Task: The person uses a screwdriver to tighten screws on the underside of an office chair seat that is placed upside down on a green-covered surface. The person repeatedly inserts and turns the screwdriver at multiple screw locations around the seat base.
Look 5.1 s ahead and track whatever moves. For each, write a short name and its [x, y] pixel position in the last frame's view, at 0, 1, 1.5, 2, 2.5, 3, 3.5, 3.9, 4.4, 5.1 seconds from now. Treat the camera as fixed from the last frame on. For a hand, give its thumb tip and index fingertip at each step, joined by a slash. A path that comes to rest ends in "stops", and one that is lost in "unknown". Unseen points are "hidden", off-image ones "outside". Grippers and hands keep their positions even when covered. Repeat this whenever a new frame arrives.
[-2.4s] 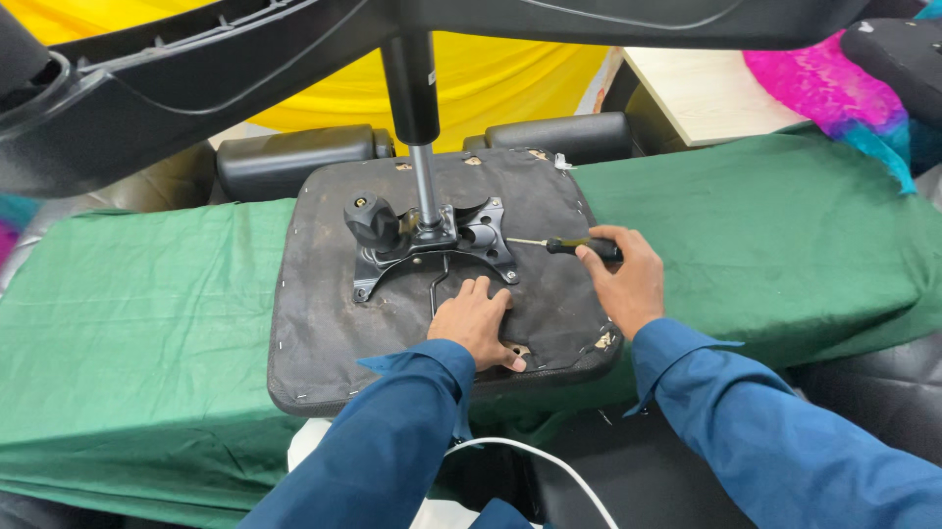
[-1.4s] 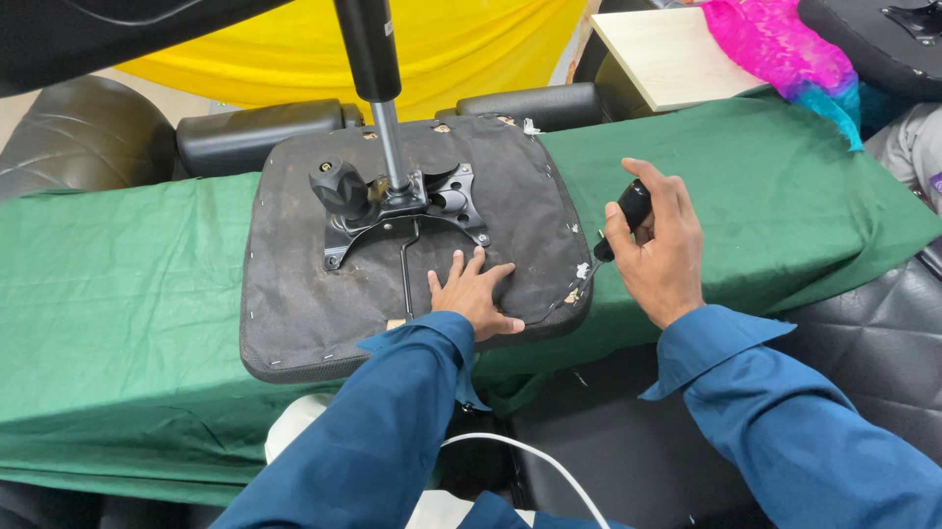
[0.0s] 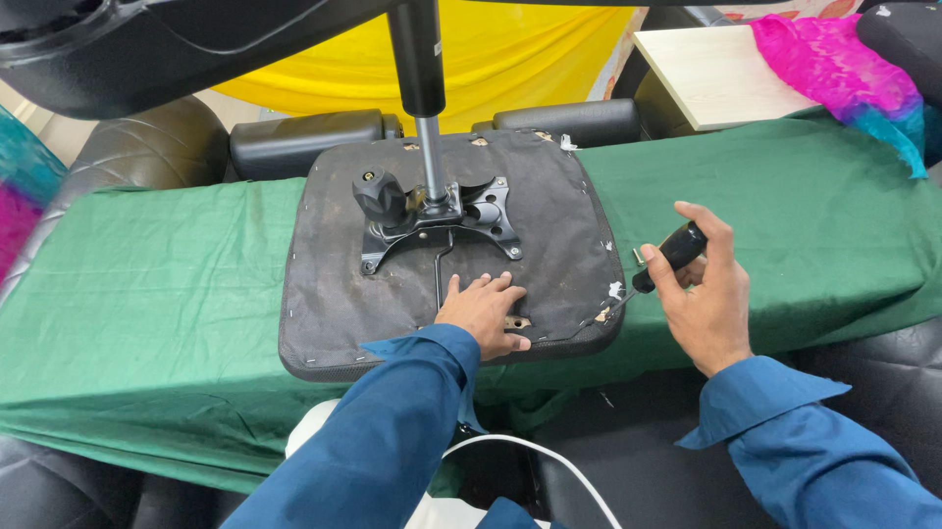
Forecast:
left hand: [525, 349]/[521, 290] [566, 391]/[605, 319] [544, 371]/[555, 299] [530, 366]/[547, 300] [526, 365]/[546, 304] [522, 355]/[545, 312] stops
right hand: [647, 254]/[685, 205] [653, 248]/[674, 207] [664, 240]/[681, 210] [677, 233]/[691, 200] [677, 237]/[681, 206] [686, 232]/[691, 205] [695, 235]/[693, 210] [695, 233]/[696, 212] [683, 229]/[687, 208] [688, 226]/[680, 214]

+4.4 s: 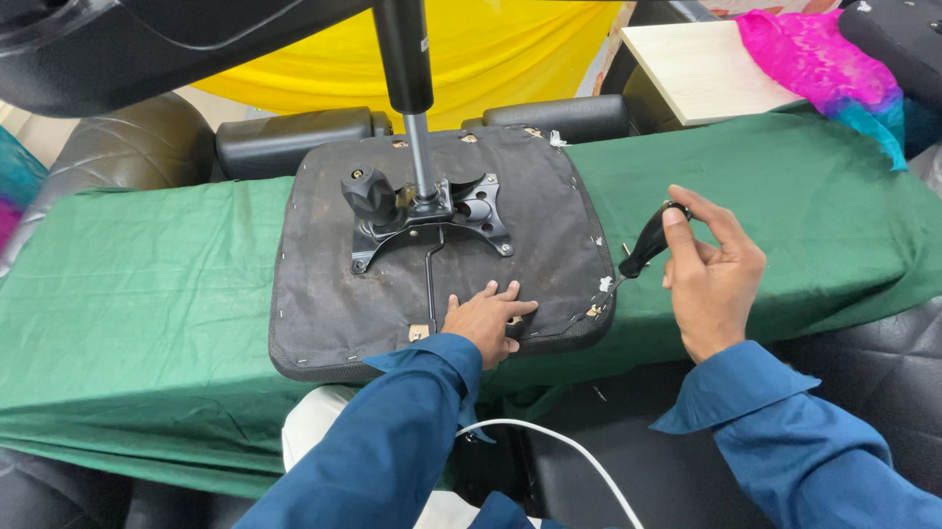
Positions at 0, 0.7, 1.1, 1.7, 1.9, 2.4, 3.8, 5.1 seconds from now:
left hand: [510, 352]/[533, 307] [508, 352]/[533, 307] [509, 350]/[533, 307] [505, 355]/[520, 301] [507, 355]/[518, 298] stops
right hand: [669, 220]/[673, 199] [674, 216]/[666, 205] [676, 218]/[670, 198] [681, 207]/[673, 194] [670, 198]/[677, 194] [686, 205]/[687, 192] [674, 216]/[665, 200] [656, 203]/[663, 188]

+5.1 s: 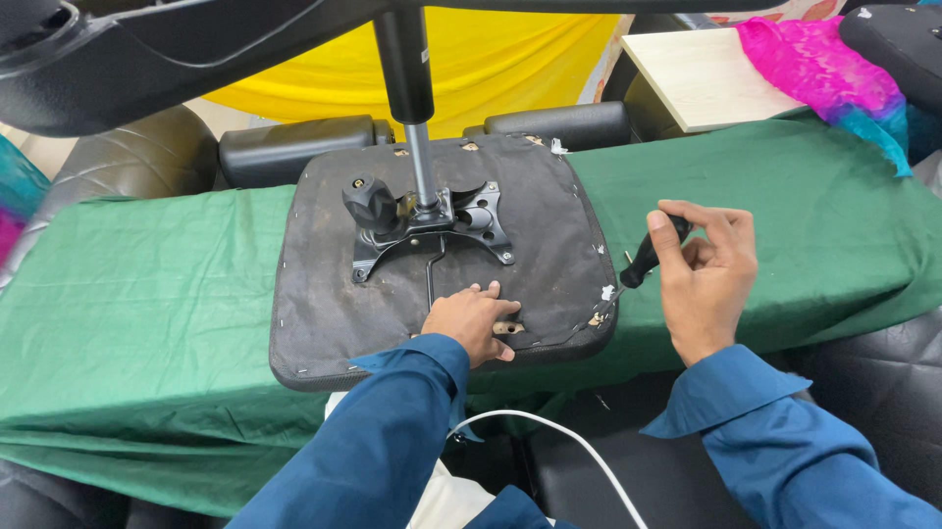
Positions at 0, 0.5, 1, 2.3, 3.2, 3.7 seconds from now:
right hand: [658, 217]/[664, 202] [663, 214]/[673, 206] [671, 215]/[675, 210] [657, 212]/[667, 202] [683, 213]/[672, 206] [673, 212]/[679, 197]

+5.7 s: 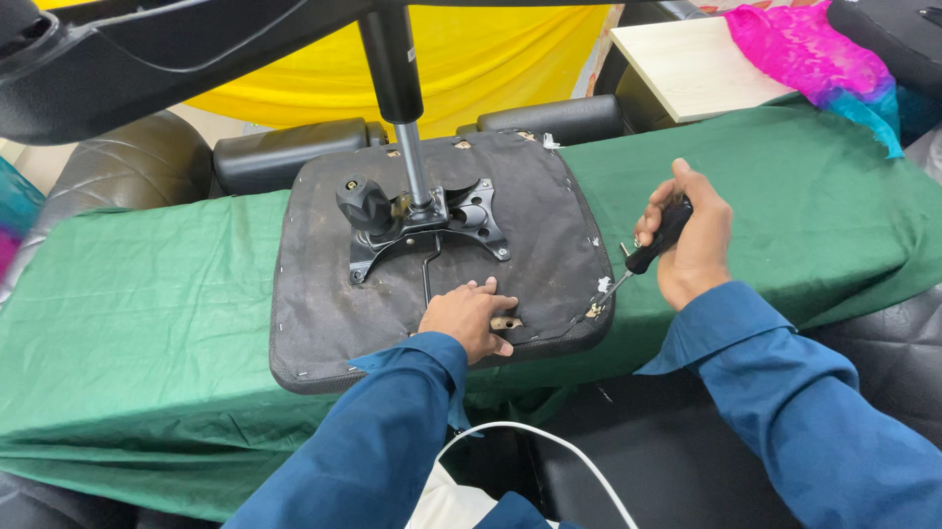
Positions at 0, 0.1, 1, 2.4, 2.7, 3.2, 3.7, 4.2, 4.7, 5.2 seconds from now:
black-handled screwdriver: [643, 256] [641, 256] [630, 251] [624, 241] [628, 246] stops
right hand: [685, 163]/[667, 196] [674, 165]/[669, 195] [675, 158]/[645, 192] [637, 196]/[633, 175] [636, 192]/[644, 182] [643, 190]/[651, 176] [657, 191]/[659, 176] [653, 194]/[653, 177] stops

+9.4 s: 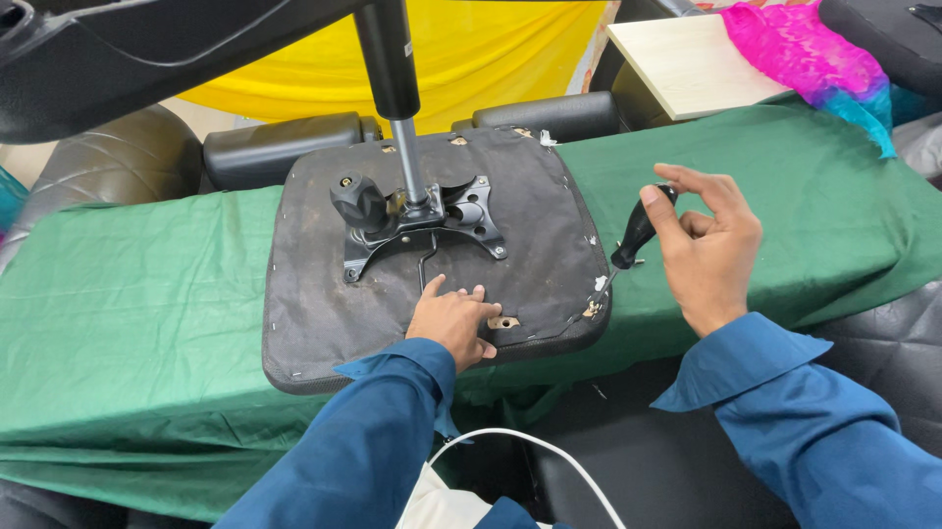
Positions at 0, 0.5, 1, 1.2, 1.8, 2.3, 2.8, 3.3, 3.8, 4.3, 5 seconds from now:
left hand: [490, 359]/[496, 315] [489, 358]/[496, 317] [489, 360]/[496, 316] [491, 361]/[498, 315] [491, 361]/[498, 317] [488, 362]/[497, 316] [566, 326]/[557, 294] [603, 324]/[600, 302] [601, 328]/[599, 309] [595, 340]/[597, 305] [529, 345]/[557, 292]
right hand: [652, 196]/[659, 175] [652, 196]/[660, 180] [650, 190]/[655, 186] [662, 190]/[659, 179] [662, 197]/[657, 184] [653, 194]/[648, 180] [659, 193]/[666, 171] [673, 204]/[682, 183] [666, 207]/[677, 186] [667, 208]/[672, 188] [653, 215]/[658, 194]

